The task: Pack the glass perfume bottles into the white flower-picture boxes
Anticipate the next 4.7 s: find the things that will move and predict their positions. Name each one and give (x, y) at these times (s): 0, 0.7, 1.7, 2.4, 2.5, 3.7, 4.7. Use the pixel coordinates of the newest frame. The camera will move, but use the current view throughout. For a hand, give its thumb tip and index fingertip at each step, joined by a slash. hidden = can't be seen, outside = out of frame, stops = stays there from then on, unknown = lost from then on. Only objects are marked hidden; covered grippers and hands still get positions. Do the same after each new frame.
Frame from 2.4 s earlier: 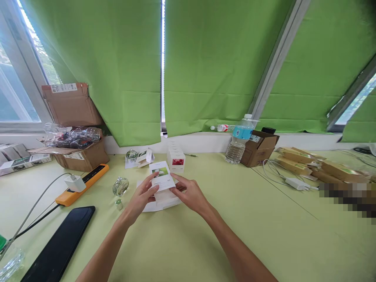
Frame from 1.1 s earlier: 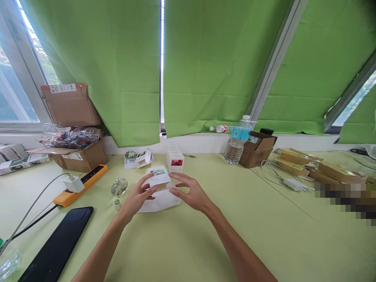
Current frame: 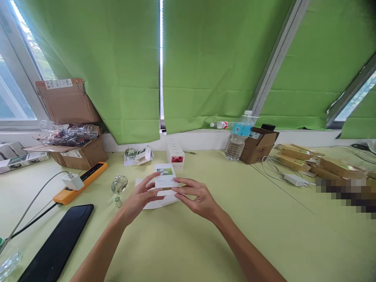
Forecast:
right hand: (179, 195)/(172, 190) (181, 198)/(173, 194) (181, 195)/(176, 191) (181, 194)/(177, 192) (181, 195)/(177, 193) (181, 190)/(176, 179) (180, 191)/(175, 182)

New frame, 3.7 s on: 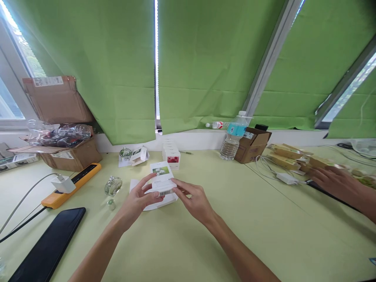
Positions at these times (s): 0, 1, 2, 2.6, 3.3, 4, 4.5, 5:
white box with green flower picture: (162, 178) (162, 178) (173, 172) (199, 170) stops
white folding cardboard insert: (157, 201) (157, 201) (157, 201) (157, 201) (157, 201) (153, 195) (161, 188) (160, 187)
left hand: (159, 191)/(157, 173) (159, 191)/(158, 175) (157, 187)/(156, 177) (147, 184)/(147, 183) (126, 177)/(125, 176) (135, 196)/(132, 186) (143, 179)/(149, 180) (145, 180)/(156, 179)
right hand: (176, 191)/(171, 180) (175, 192)/(170, 183) (181, 184)/(179, 182) (200, 182)/(204, 178) (192, 176)/(189, 175) (176, 191)/(175, 197) (180, 185)/(177, 190) (176, 185)/(172, 195)

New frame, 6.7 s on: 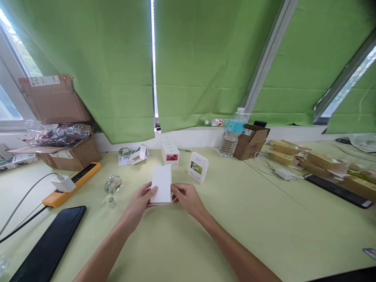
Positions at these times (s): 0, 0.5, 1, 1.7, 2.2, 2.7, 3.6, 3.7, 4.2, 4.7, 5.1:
white box with green flower picture: (198, 167) (198, 167) (198, 167) (198, 167) (198, 167) (198, 168) (176, 178) (175, 178) (175, 178) (175, 178) (166, 183)
white folding cardboard insert: (161, 185) (160, 183) (158, 182) (158, 181) (161, 182) (160, 183) (155, 175) (155, 175) (171, 185) (193, 168) (180, 177)
left hand: (157, 187)/(159, 182) (156, 186)/(155, 184) (155, 185)/(155, 184) (156, 186)/(156, 183) (159, 189)/(158, 184) (159, 189)/(159, 185) (151, 183)/(152, 177) (152, 183)/(152, 176) (164, 194)/(167, 180) (164, 190)/(166, 183) (168, 193)/(167, 178)
right hand: (172, 186)/(169, 196) (174, 188)/(170, 180) (165, 198)/(166, 176) (165, 197)/(170, 175) (179, 180)/(175, 175) (202, 175)/(210, 163) (179, 181)/(183, 173) (187, 175)/(186, 171) (176, 193)/(174, 189) (200, 167)/(192, 165) (188, 174)/(179, 174)

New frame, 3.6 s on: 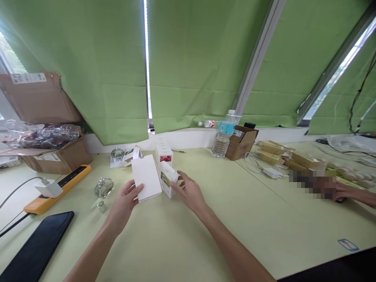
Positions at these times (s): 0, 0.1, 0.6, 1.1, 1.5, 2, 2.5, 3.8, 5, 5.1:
white box with green flower picture: (169, 179) (168, 180) (168, 180) (168, 180) (158, 184) (151, 189) (158, 193) (168, 211) (172, 213) (172, 213)
white folding cardboard insert: (147, 177) (147, 177) (162, 187) (185, 169) (173, 178) (169, 185) (181, 168) (176, 175) (176, 179) (175, 179)
left hand: (143, 185)/(144, 179) (144, 185)/(145, 177) (156, 195)/(159, 182) (156, 192)/(158, 185) (160, 195)/(159, 179) (158, 193)/(156, 185) (154, 192)/(145, 177) (163, 204)/(158, 189) (162, 207)/(163, 198) (162, 208)/(164, 198)
right hand: (172, 183)/(176, 174) (179, 176)/(179, 172) (168, 195)/(166, 190) (193, 168)/(185, 166) (181, 175)/(172, 176) (175, 180)/(167, 183) (187, 170)/(182, 172) (180, 182)/(180, 177) (177, 185)/(176, 181) (177, 186)/(176, 182)

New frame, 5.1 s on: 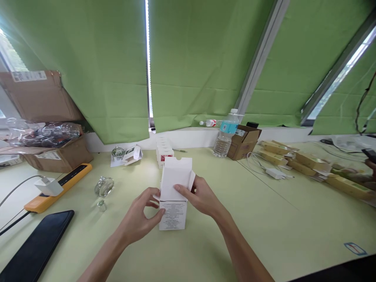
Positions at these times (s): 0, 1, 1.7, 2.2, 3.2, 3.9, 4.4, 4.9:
white box with green flower picture: (173, 214) (173, 209) (167, 198) (167, 196) (165, 197) (166, 197) (175, 181) (173, 181)
white folding cardboard insert: (176, 179) (174, 185) (168, 184) (168, 184) (165, 188) (166, 186) hidden hidden
left hand: (163, 208)/(164, 199) (163, 207)/(162, 188) (159, 199)/(156, 184) (158, 199)/(157, 182) (158, 198)/(156, 180) (158, 198)/(153, 177) (150, 193)/(152, 185) (112, 177)/(107, 172)
right hand: (178, 186)/(177, 182) (183, 181)/(181, 174) (180, 183)/(178, 179) (181, 182)/(177, 183) (175, 193)/(170, 196) (172, 201)/(171, 183) (180, 187)/(181, 176) (183, 177)/(190, 161)

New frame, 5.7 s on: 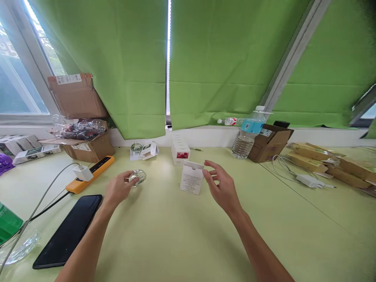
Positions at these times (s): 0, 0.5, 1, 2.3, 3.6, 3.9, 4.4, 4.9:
round glass perfume bottle: (137, 178) (163, 193) (166, 196) (166, 196) (166, 196) (168, 197) (169, 202) (167, 203)
small clear perfume cap: (125, 193) (125, 193) (125, 193) (154, 210) (162, 203) hidden hidden hidden
left hand: (139, 178)/(137, 174) (164, 194)/(163, 196) (157, 186)/(158, 179) (156, 220)/(159, 215) (161, 196)/(159, 189) (167, 201)/(168, 192) (170, 205)/(173, 202) (170, 205)/(172, 202)
right hand: (207, 171)/(206, 163) (203, 178)/(200, 182) (184, 196)/(182, 203) (182, 201)/(180, 205) (167, 206)/(161, 202) (177, 192)/(173, 187) (175, 195)/(170, 192) (175, 196)/(169, 197)

